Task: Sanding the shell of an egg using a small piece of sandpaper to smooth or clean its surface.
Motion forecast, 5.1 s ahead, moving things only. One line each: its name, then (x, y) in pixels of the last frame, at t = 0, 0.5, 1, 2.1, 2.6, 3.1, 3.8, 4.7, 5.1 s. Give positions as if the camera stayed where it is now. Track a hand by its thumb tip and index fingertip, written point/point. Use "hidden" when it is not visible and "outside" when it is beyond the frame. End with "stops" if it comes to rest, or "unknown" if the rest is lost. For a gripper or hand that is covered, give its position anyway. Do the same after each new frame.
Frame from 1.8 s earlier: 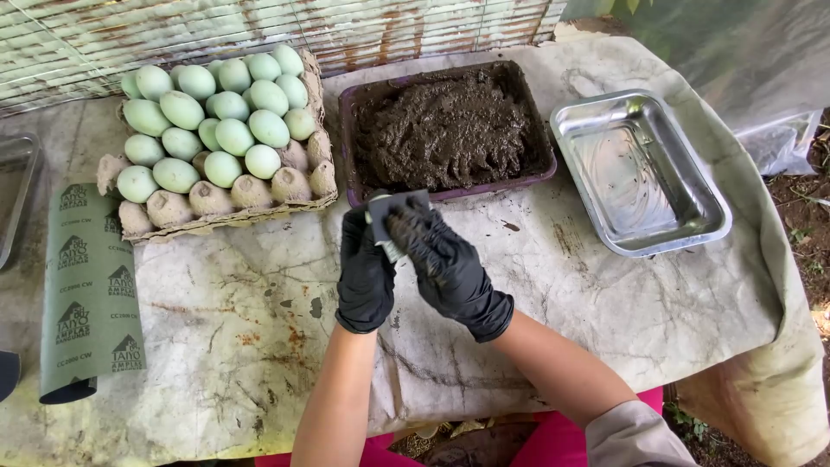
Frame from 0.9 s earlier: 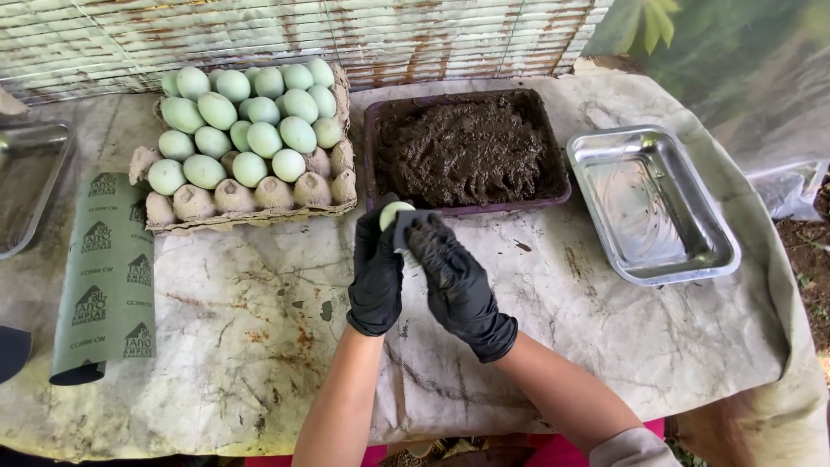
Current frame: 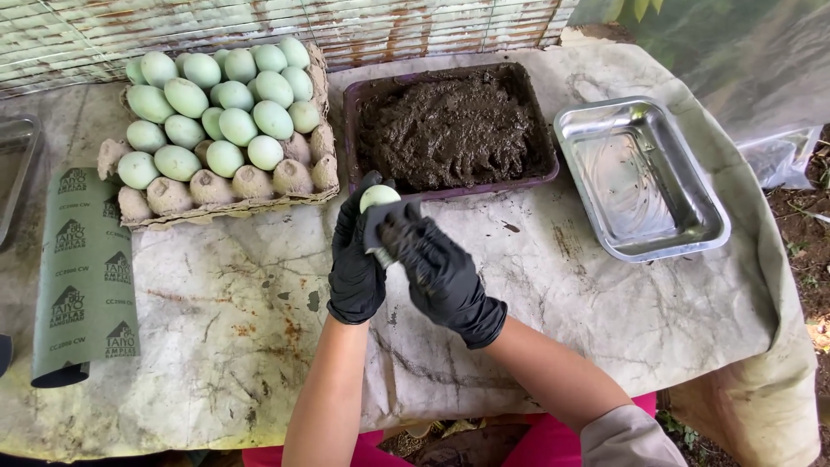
pale green egg: (380, 202) (376, 202) (376, 208) (402, 221) (384, 213) (379, 208) (384, 219) (377, 205) (380, 218)
small piece of sandpaper: (386, 227) (385, 228) (406, 205) (416, 195) (410, 197) (398, 215) (411, 201) (394, 217) (401, 211)
left hand: (379, 213)/(376, 183) (365, 215)/(359, 187) (382, 208)/(381, 177) (401, 219)/(389, 187) (373, 222)/(362, 190) (375, 228)/(372, 199) (373, 218)/(368, 185) (388, 200)/(376, 173) (378, 209)/(372, 189)
right hand: (410, 256)/(388, 234) (405, 256)/(383, 230) (419, 248)/(394, 215) (431, 227)/(421, 196) (420, 233)/(412, 198) (421, 251)/(396, 224) (418, 230)/(408, 205) (413, 254)/(390, 228) (416, 246)/(398, 217)

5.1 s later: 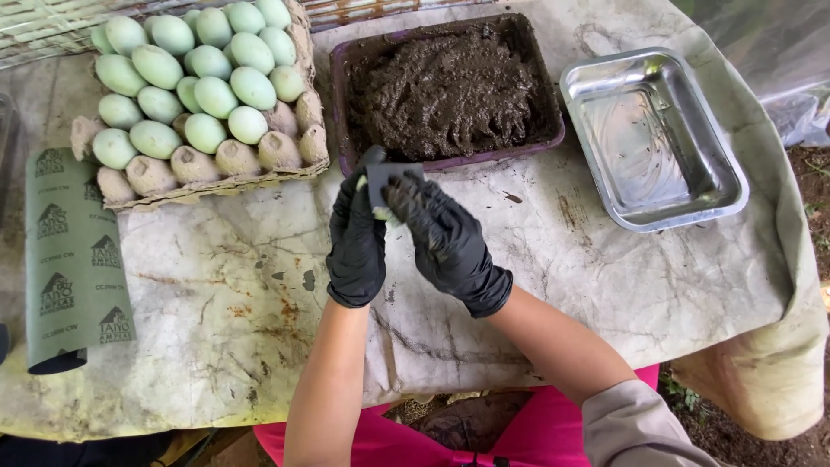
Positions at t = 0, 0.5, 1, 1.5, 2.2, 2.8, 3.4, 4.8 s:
pale green egg: (371, 193) (360, 182) (365, 182) (376, 182) (378, 178) (393, 191) (407, 203) (375, 188)
small piece of sandpaper: (392, 185) (367, 215) (371, 212) (385, 201) (379, 200) (381, 190) (396, 177) (392, 184)
left hand: (368, 184)/(361, 161) (370, 184)/(361, 162) (377, 180)/(365, 155) (379, 194)/(361, 166) (366, 209)/(367, 173) (369, 187)/(366, 166) (405, 200)/(400, 170) (384, 189)/(384, 159)
right hand: (409, 223)/(388, 193) (387, 239)/(358, 224) (389, 237)/(369, 217) (400, 231)/(385, 206) (387, 228)/(372, 201) (405, 217)/(388, 193) (411, 207)/(407, 179) (408, 211)/(392, 188)

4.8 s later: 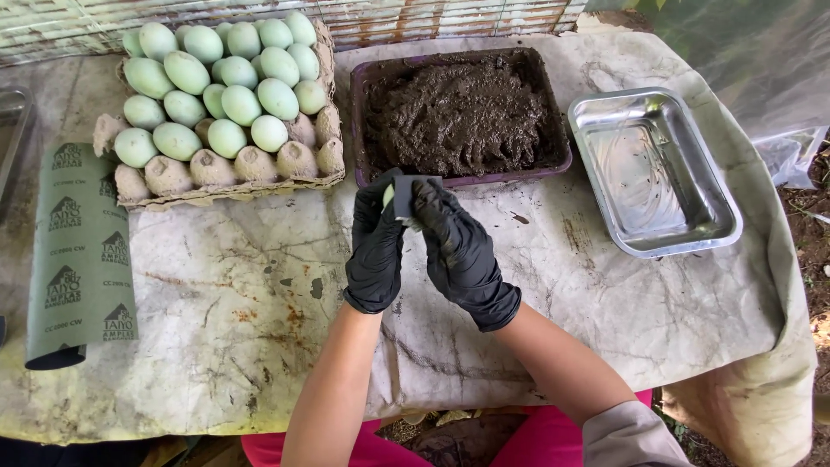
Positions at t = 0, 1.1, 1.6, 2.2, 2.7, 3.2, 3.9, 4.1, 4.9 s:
pale green egg: (393, 200) (411, 198) (397, 190) (398, 181) (391, 181) (395, 181) (396, 192) (397, 180) (413, 205)
small piece of sandpaper: (412, 197) (420, 184) (421, 189) (400, 208) (390, 218) (395, 212) (418, 190) (390, 217) (462, 173)
left hand: (403, 201)/(404, 174) (391, 198)/(389, 173) (397, 194)/(384, 166) (408, 194)/(398, 166) (381, 188)/(377, 165) (381, 190)/(396, 166) (404, 188)/(387, 167) (403, 192)/(393, 159) (389, 201)/(401, 175)
right hand: (426, 223)/(412, 200) (434, 210)/(431, 191) (430, 225)/(419, 199) (416, 233)/(393, 216) (404, 248)/(388, 224) (408, 243)/(395, 218) (426, 217)/(417, 193) (407, 241)/(394, 224) (477, 174)/(481, 164)

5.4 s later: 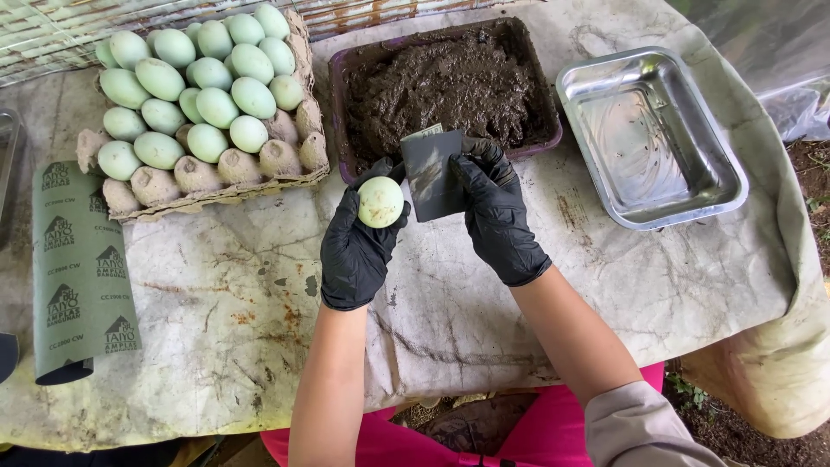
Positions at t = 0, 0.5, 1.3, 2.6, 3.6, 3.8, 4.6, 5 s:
pale green egg: (380, 201) (392, 204) (385, 193) hidden hidden hidden (344, 179) (363, 185)
small piece of sandpaper: (434, 174) (420, 169) (427, 170) (386, 199) (390, 193) (376, 206) (432, 155) (438, 157)
left hand: (348, 197)/(370, 170) (363, 201)/(379, 180) (366, 192)/(368, 162) (372, 186)/(370, 168) (383, 191)/(374, 175) (354, 180)/(345, 159) (307, 189)/(334, 161) (335, 195)/(344, 169)
right hand: (454, 155)/(462, 143) (451, 167)/(454, 150) (426, 181)/(434, 160) (393, 240)/(374, 189) (396, 227)/(374, 184) (389, 239)/(367, 202) (421, 207)/(415, 151) (447, 163)/(443, 138)

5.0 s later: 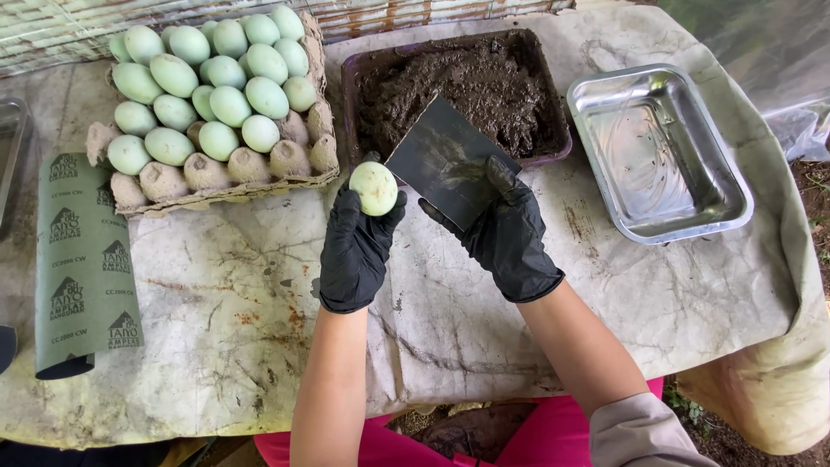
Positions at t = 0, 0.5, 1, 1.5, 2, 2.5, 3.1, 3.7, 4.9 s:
pale green egg: (373, 188) (397, 187) (388, 183) (379, 179) (371, 175) hidden hidden (376, 171) (394, 200)
small piece of sandpaper: (451, 163) (458, 189) (416, 206) (402, 211) (389, 223) (405, 213) (416, 196) (383, 225) (450, 176)
left hand: (346, 197)/(355, 172) (392, 202)/(378, 164) (411, 204)/(391, 172) (390, 212)/(373, 188) (368, 201)/(360, 171) (401, 208)/(389, 180) (425, 215)/(408, 182) (335, 193)/(354, 172) (379, 212)/(374, 185)
right hand: (460, 170)/(456, 145) (453, 168)/(448, 167) (407, 234)/(402, 175) (403, 238)/(391, 185) (387, 253)/(376, 202) (399, 242)/(392, 194) (408, 237)/(403, 177) (387, 247)/(364, 218) (448, 175)/(452, 149)

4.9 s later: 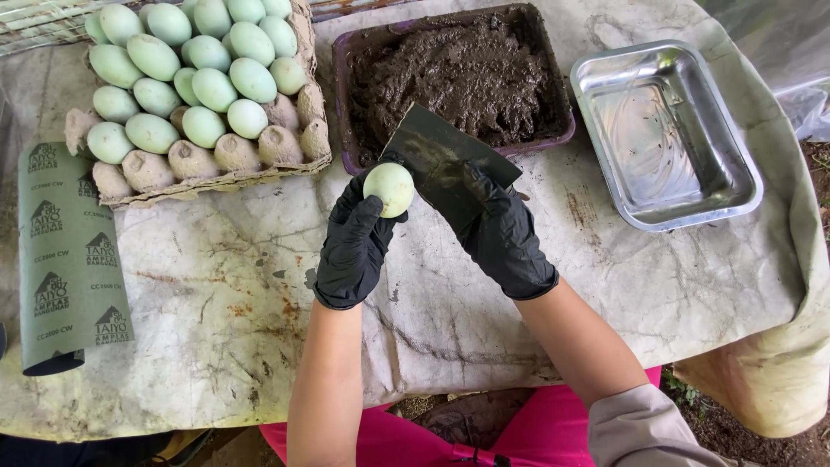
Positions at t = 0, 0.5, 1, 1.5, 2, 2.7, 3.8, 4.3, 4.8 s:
pale green egg: (389, 189) (387, 184) (369, 175) (393, 185) (401, 189) (395, 184) (403, 187) (383, 181) (398, 191)
small piece of sandpaper: (447, 165) (447, 161) (394, 202) (414, 184) (417, 176) (415, 177) (432, 145) (403, 181) (414, 184)
left hand: (373, 202)/(368, 173) (366, 198)/(363, 172) (372, 174)/(355, 149) (409, 188)/(391, 153) (418, 193)/(402, 156) (402, 184)/(384, 153) (402, 205)/(400, 170) (400, 202)/(385, 157) (414, 196)/(399, 159)
right hand: (445, 165)/(449, 136) (453, 140)/(459, 126) (388, 245)/(379, 190) (423, 211)/(400, 168) (418, 201)/(402, 161) (421, 200)/(403, 166) (451, 168)/(436, 120) (404, 228)/(378, 187) (416, 216)/(406, 173)

